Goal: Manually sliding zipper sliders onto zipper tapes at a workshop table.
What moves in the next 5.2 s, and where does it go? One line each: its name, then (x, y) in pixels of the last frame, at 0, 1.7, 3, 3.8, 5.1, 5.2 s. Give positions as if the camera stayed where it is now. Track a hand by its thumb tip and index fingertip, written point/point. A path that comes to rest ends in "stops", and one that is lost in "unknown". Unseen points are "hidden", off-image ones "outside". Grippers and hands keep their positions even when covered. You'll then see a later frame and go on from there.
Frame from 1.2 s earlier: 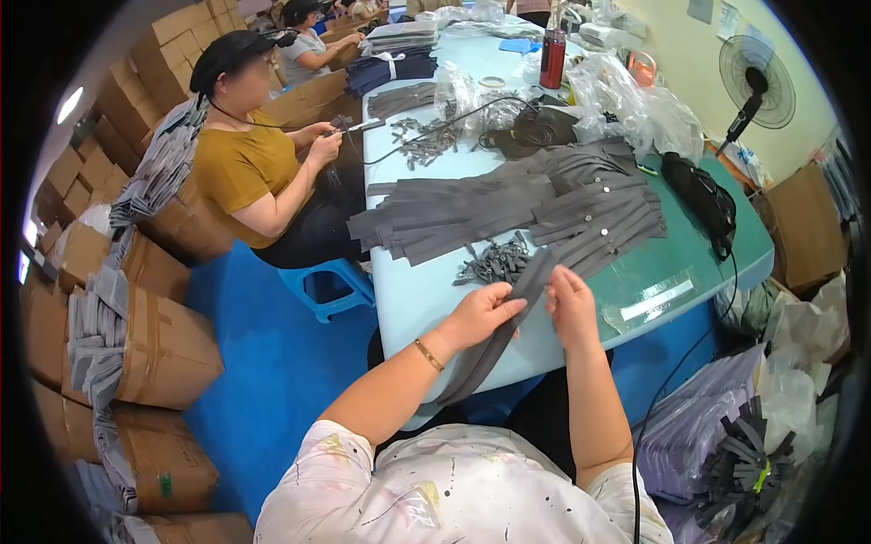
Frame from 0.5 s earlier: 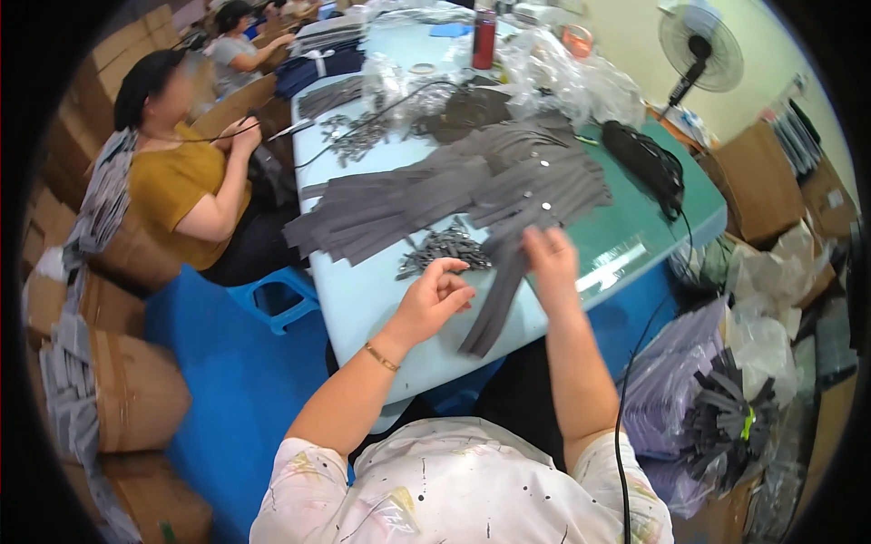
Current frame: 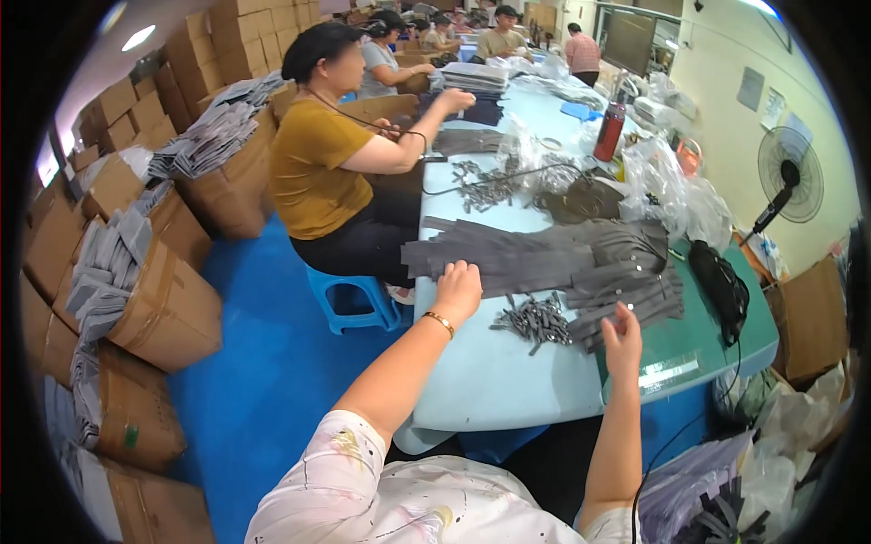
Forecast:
grey zipper tape: hidden (486, 396) (479, 372) (492, 374) (484, 377) (483, 377)
left hand: (478, 288)/(471, 281) (500, 352)/(507, 350) (495, 294)/(498, 292) (515, 308)/(517, 308) stops
right hand: (604, 322)/(618, 305) (516, 352)/(513, 345) (529, 309)/(534, 304) (525, 312)/(525, 298) (526, 315)/(533, 302) (525, 315)/(531, 301)

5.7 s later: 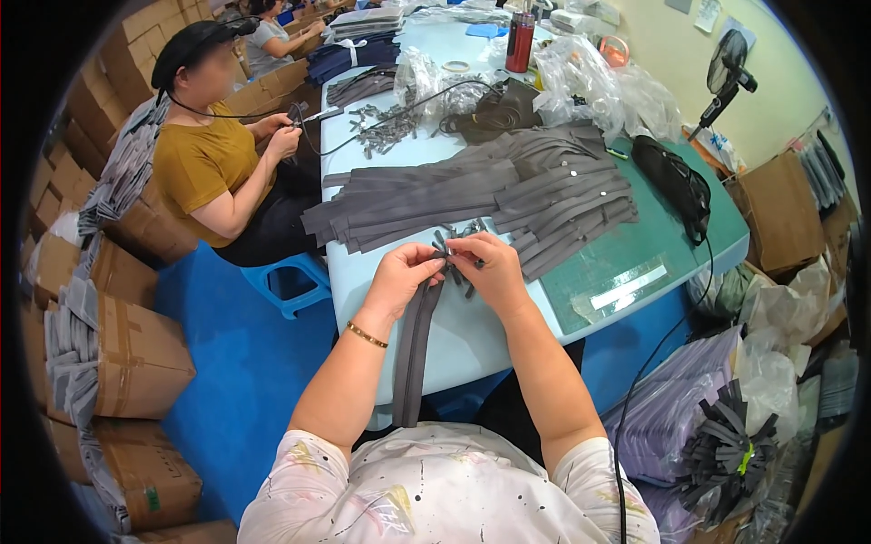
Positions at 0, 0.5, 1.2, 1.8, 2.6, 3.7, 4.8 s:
grey zipper tape: (412, 340) (407, 341) (403, 343) (422, 330) (417, 337) (440, 345) (449, 339)
small metal zipper slider: (448, 256) (448, 258) (443, 257) (433, 241) (436, 244) (468, 274) (470, 281)
left hand: (440, 261)/(441, 255) (441, 262)/(441, 256) (440, 262)/(435, 251) (420, 244)/(421, 215) (428, 248)/(433, 231) (462, 278)/(466, 269) (463, 284)/(465, 281)
right hand: (454, 258)/(452, 241) (456, 259)/(453, 245) (458, 259)/(452, 250) (445, 255)/(455, 234) (445, 246)/(444, 239) (475, 283)/(479, 267) (479, 285)/(473, 268)

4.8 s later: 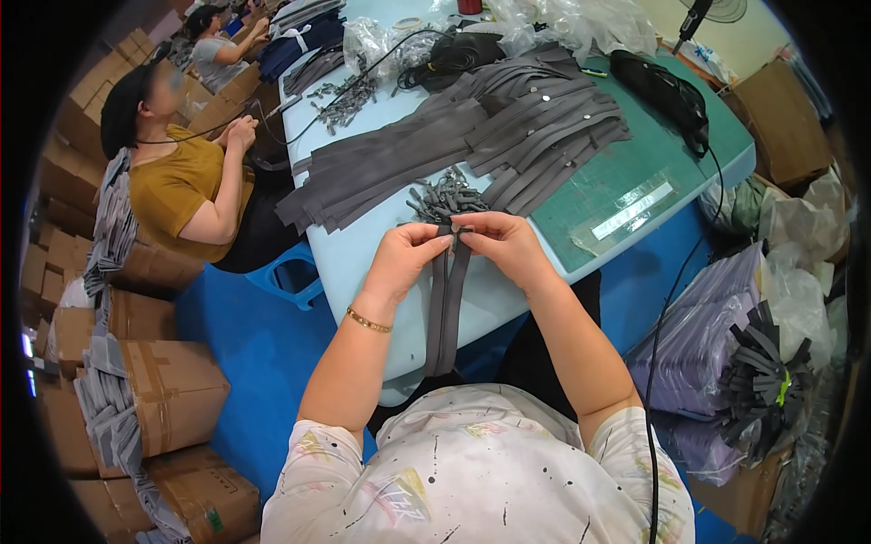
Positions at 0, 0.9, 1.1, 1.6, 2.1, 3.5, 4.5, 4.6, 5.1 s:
grey zipper tape: (445, 299) (454, 299) (453, 302) (455, 305) (451, 308) (447, 300) (565, 165) (570, 164) (582, 173)
left hand: (447, 238)/(450, 235) (459, 247)/(461, 249) (458, 247)/(463, 248) (460, 248)/(459, 250) (458, 247)/(464, 252) (463, 247)/(463, 232) (475, 246)/(452, 194) (472, 242)/(448, 192) (428, 217)/(415, 193)
right hand: (465, 236)/(455, 219) (467, 240)/(460, 225) (468, 239)/(459, 226) (465, 239)/(462, 226) (462, 240)/(460, 232) (470, 239)/(469, 235) (612, 106)/(609, 121) (609, 105)/(608, 119) (614, 116)/(637, 122)

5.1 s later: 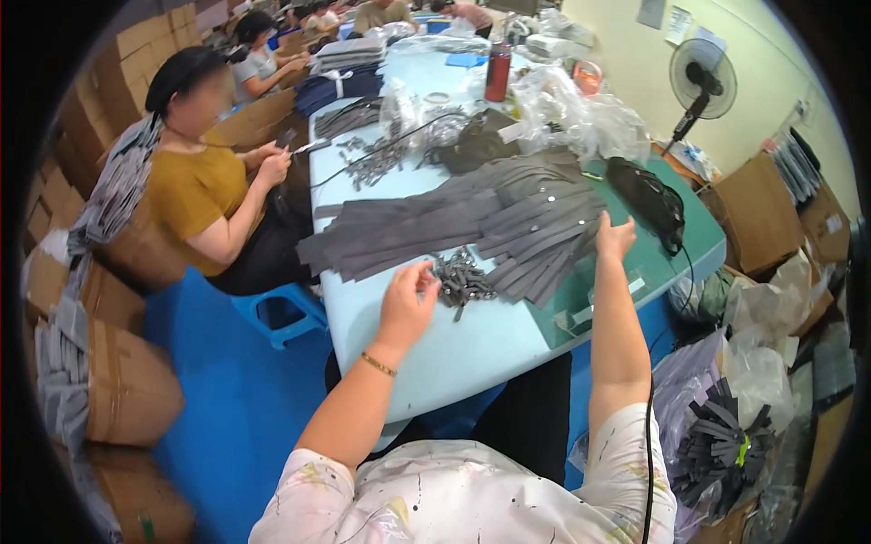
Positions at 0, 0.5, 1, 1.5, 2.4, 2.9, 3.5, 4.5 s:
grey zipper tape: hidden hidden (396, 255) (404, 339) (459, 350) (465, 359) (416, 358) (419, 372)
left hand: (437, 286)/(430, 263) (377, 255)/(370, 242) (353, 246)/(349, 241) (402, 331)/(403, 309) (451, 291)/(452, 286) (466, 322)/(468, 319) (409, 258)/(415, 263) (453, 275)/(457, 279)
right hand: (602, 216)/(621, 222) (473, 292)/(475, 277) (457, 300)/(454, 289) (378, 362)/(361, 326) (466, 290)/(466, 278) (462, 307)/(458, 315) (452, 280)/(448, 268) (472, 282)/(464, 271)

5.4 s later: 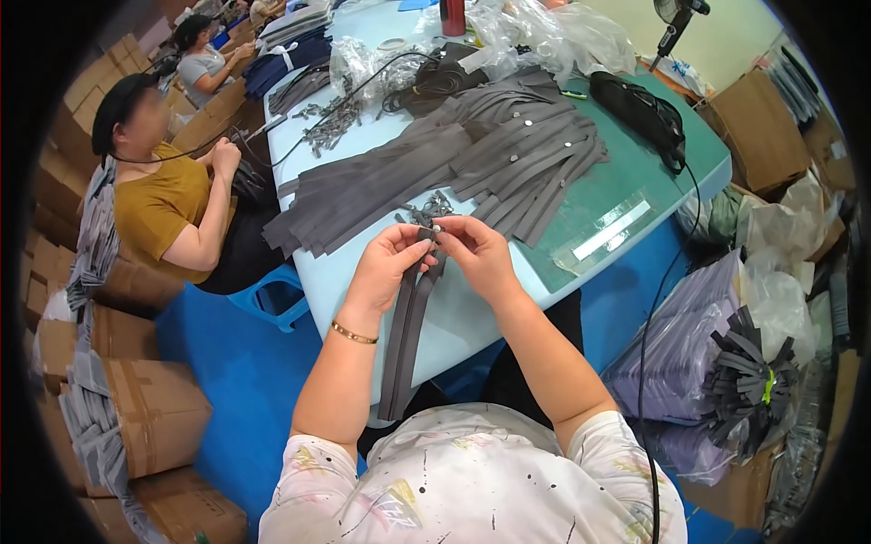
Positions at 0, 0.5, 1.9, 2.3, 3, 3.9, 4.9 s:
grey zipper tape: (406, 326) (403, 329) (409, 323) (410, 320) (454, 294) (427, 317) (440, 309)
small metal zipper slider: (437, 230) (434, 234) (413, 220) (408, 229) (407, 220) (410, 226) (425, 232)
left hand: (426, 242)/(429, 233) (424, 242)/(423, 232) (413, 233)/(417, 213) (399, 235)/(405, 216) (402, 224)/(403, 209) (403, 229)/(408, 215) (415, 239)/(420, 236)
right hand: (443, 235)/(438, 222) (441, 240)/(440, 226) (442, 233)/(444, 218) (424, 258)/(424, 260) (436, 210)/(435, 209) (417, 234)/(420, 236) (433, 238)/(426, 217)

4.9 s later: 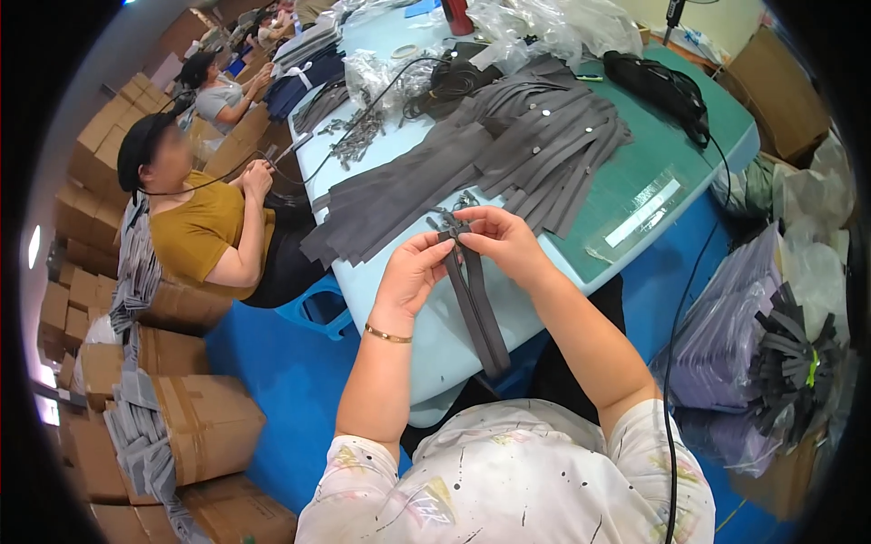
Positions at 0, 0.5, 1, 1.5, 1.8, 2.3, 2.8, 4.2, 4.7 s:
left hand: (447, 241)/(452, 237) (446, 241)/(449, 236) (459, 244)/(472, 249) (454, 240)/(458, 229) (456, 242)/(458, 234) (465, 247)/(471, 247) (460, 244)/(474, 247) (467, 245)/(481, 248) (468, 247)/(474, 245)
right hand: (464, 238)/(455, 219) (462, 240)/(452, 224) (470, 236)/(458, 220) (467, 240)/(461, 224) (470, 245)/(472, 223) (471, 236)/(461, 217) (471, 235)/(460, 224) (471, 236)/(469, 226) (474, 235)/(474, 234)

